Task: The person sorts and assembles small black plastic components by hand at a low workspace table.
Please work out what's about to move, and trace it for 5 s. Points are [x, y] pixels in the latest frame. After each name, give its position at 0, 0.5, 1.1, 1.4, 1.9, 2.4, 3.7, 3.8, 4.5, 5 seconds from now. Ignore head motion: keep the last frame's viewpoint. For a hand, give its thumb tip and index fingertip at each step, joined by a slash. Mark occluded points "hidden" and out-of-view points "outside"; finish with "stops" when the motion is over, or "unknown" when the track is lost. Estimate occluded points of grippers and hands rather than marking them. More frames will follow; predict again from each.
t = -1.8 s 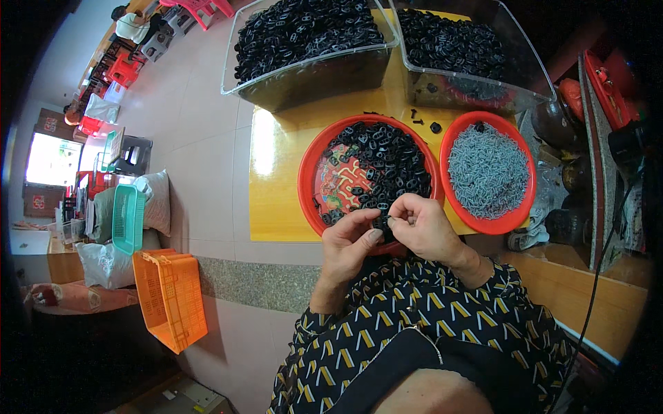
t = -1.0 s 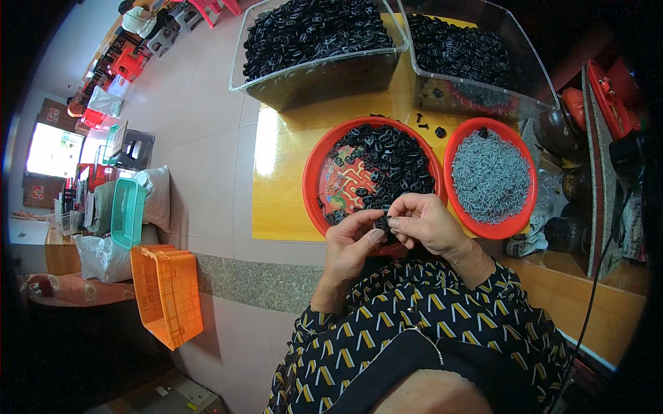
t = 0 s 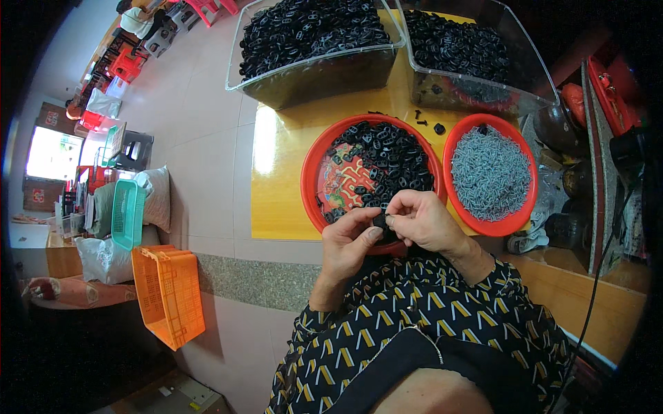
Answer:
left hand: [379, 229]/[377, 209] [378, 233]/[378, 214] [379, 233]/[381, 215] [380, 229]/[380, 208] [377, 229]/[374, 207] [336, 198]/[337, 188] [338, 188]/[339, 186] [339, 192]/[340, 187] [347, 208]/[347, 205] [338, 200]/[338, 190]
right hand: [388, 219]/[391, 220] [390, 224]/[390, 222] [385, 225]/[387, 223] [389, 220]/[389, 218] [382, 220]/[384, 220] [410, 140]/[402, 136] [376, 181]/[375, 177] [375, 189]/[374, 184] [356, 203]/[359, 206] [349, 195]/[355, 200]

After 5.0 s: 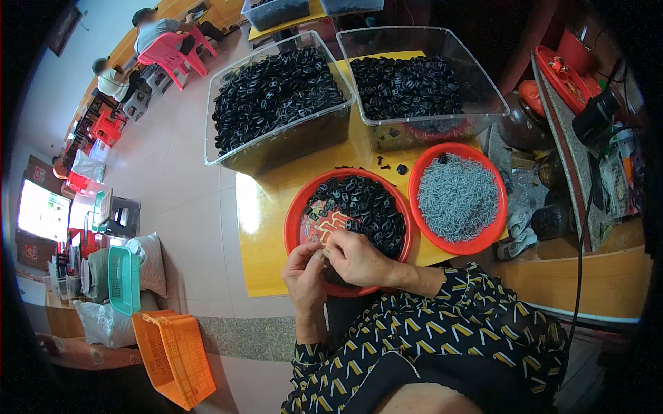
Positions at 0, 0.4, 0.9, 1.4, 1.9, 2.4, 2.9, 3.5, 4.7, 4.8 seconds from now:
black plastic buckle: hidden hidden hidden hidden [373, 262] [359, 253] [358, 252] [362, 258] [385, 240] [385, 240]
left hand: [320, 253]/[318, 244] [321, 248]/[327, 250] [309, 254]/[317, 256] [345, 257]/[352, 258] [355, 265]/[354, 261] [352, 263]/[350, 255] [353, 264]/[345, 249] [358, 265]/[350, 250] [347, 231]/[345, 223] [347, 231]/[346, 223]
right hand: [328, 247]/[334, 250] [334, 251]/[339, 252] [328, 288]/[324, 286] [371, 306]/[375, 307] [379, 263]/[373, 257] [370, 253]/[366, 247] [367, 255]/[363, 252] [369, 262]/[367, 257] [388, 244]/[383, 238] [388, 244]/[382, 237]

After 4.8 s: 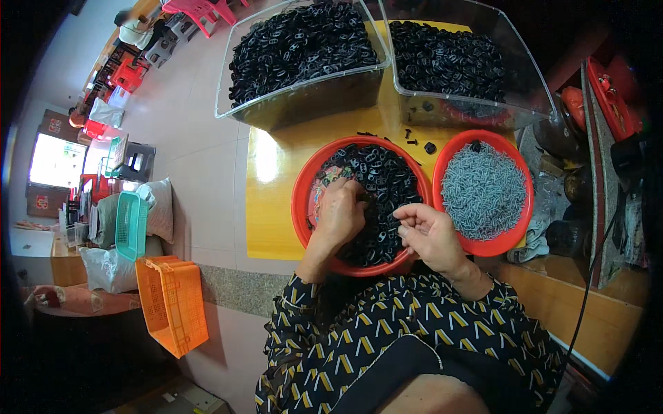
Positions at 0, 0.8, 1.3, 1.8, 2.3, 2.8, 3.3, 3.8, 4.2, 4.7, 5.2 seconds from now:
black plastic buckle: [399, 223] [368, 229] [364, 230] [363, 234] [366, 235] [365, 238] [362, 238] [368, 246] [367, 245] [367, 239] [363, 235]
small black plastic insert: hidden [363, 232] [358, 235] [353, 236] [357, 238] [361, 240] [360, 239] [367, 247] [366, 246] [366, 240] [364, 236]
left hand: [361, 203]/[360, 195] [363, 240]/[360, 224] [359, 245]/[356, 225] [349, 247]/[350, 226] [359, 248]/[355, 228] [364, 249]/[359, 231] [363, 248]/[359, 228] [367, 254]/[366, 236] [367, 252]/[366, 235] [367, 246]/[364, 227] [360, 251]/[356, 228]
right hand: [401, 228]/[397, 219] [377, 226]/[370, 219] [375, 227]/[368, 223] [373, 234]/[370, 230] [374, 237]/[373, 234] [372, 239]/[373, 235] [370, 240]/[368, 235] [375, 245]/[374, 239] [373, 244]/[372, 239] [376, 239]/[372, 234] [374, 227]/[374, 227]

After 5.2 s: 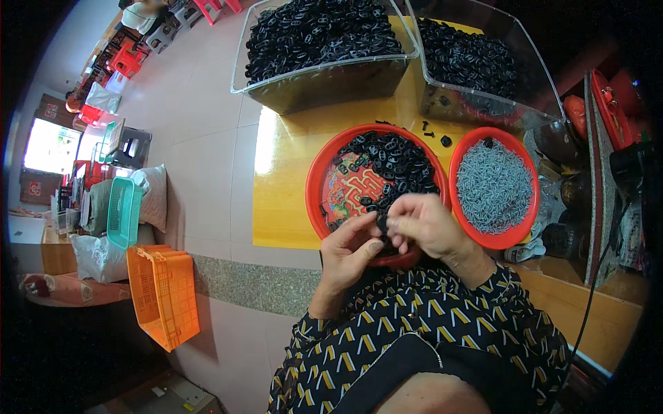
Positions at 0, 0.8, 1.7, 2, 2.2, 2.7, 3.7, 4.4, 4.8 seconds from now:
left hand: [377, 240]/[374, 216] [359, 204]/[361, 194] [345, 215]/[345, 213] [352, 221]/[351, 218] [356, 222]/[355, 218] [356, 223]/[356, 218] [376, 226]/[379, 222] [379, 229]/[379, 222] [385, 229]/[386, 228]
right hand: [395, 215]/[394, 215] [396, 183]/[396, 180] [406, 208]/[400, 205] [408, 200]/[406, 197] [414, 193]/[409, 189] [403, 198]/[401, 193] [394, 229]/[390, 220] [392, 229]/[391, 223] [396, 230]/[393, 227]

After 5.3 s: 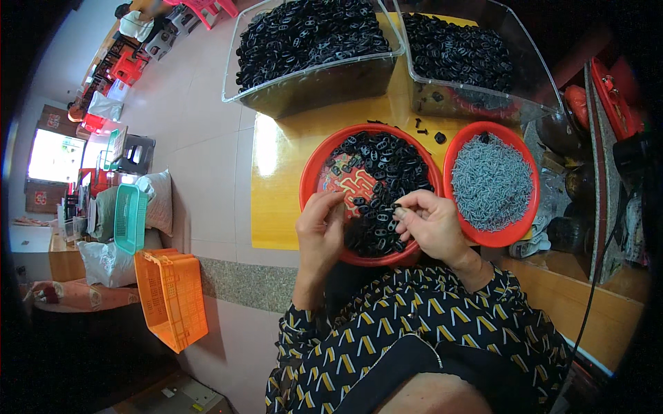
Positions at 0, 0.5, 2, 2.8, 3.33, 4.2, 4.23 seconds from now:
black plastic buckle: [398, 209] [399, 209] [384, 215] [382, 215] [376, 223] [375, 231] [375, 231]
left hand: [346, 204]/[347, 196] [354, 205]/[363, 197] [371, 234]/[367, 223] [366, 237]/[361, 217] [366, 239]/[362, 219] [375, 241]/[371, 221] [375, 241]/[371, 222]
right hand: [398, 213]/[395, 209] [403, 209]/[399, 206] [391, 214]/[384, 211] [390, 211]/[384, 210] [385, 226]/[384, 219] [383, 231]/[384, 227] [383, 230]/[384, 227]

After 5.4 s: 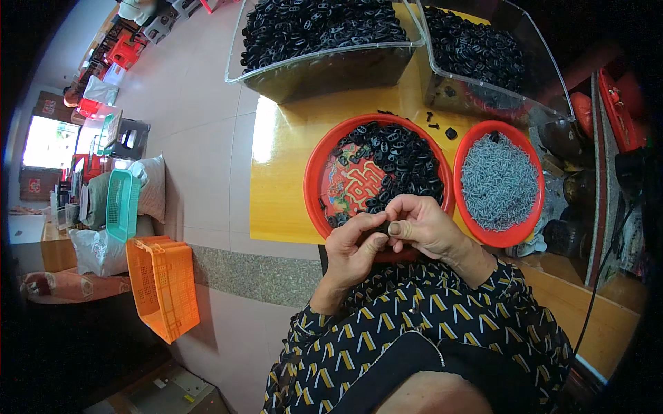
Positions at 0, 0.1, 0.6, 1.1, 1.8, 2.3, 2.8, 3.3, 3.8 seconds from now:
black plastic buckle: [384, 228] [384, 225] [396, 211] hidden hidden hidden hidden hidden hidden
small black plastic insert: [383, 229] [383, 226] [396, 211] hidden hidden hidden hidden hidden hidden
left hand: [384, 236]/[383, 216] [384, 235]/[381, 213] [377, 236]/[371, 211] [356, 249]/[334, 206] [352, 230]/[320, 206] [338, 218]/[329, 202] [350, 201]/[348, 197] [346, 195]/[343, 191] [353, 193]/[355, 188]
right hand: [391, 227]/[388, 219] [396, 226]/[391, 219] [401, 209]/[398, 209] [352, 283]/[350, 256] [394, 244]/[405, 237] [406, 206]/[404, 202] [401, 203]/[401, 199] [406, 193]/[408, 193] [406, 204]/[405, 202]

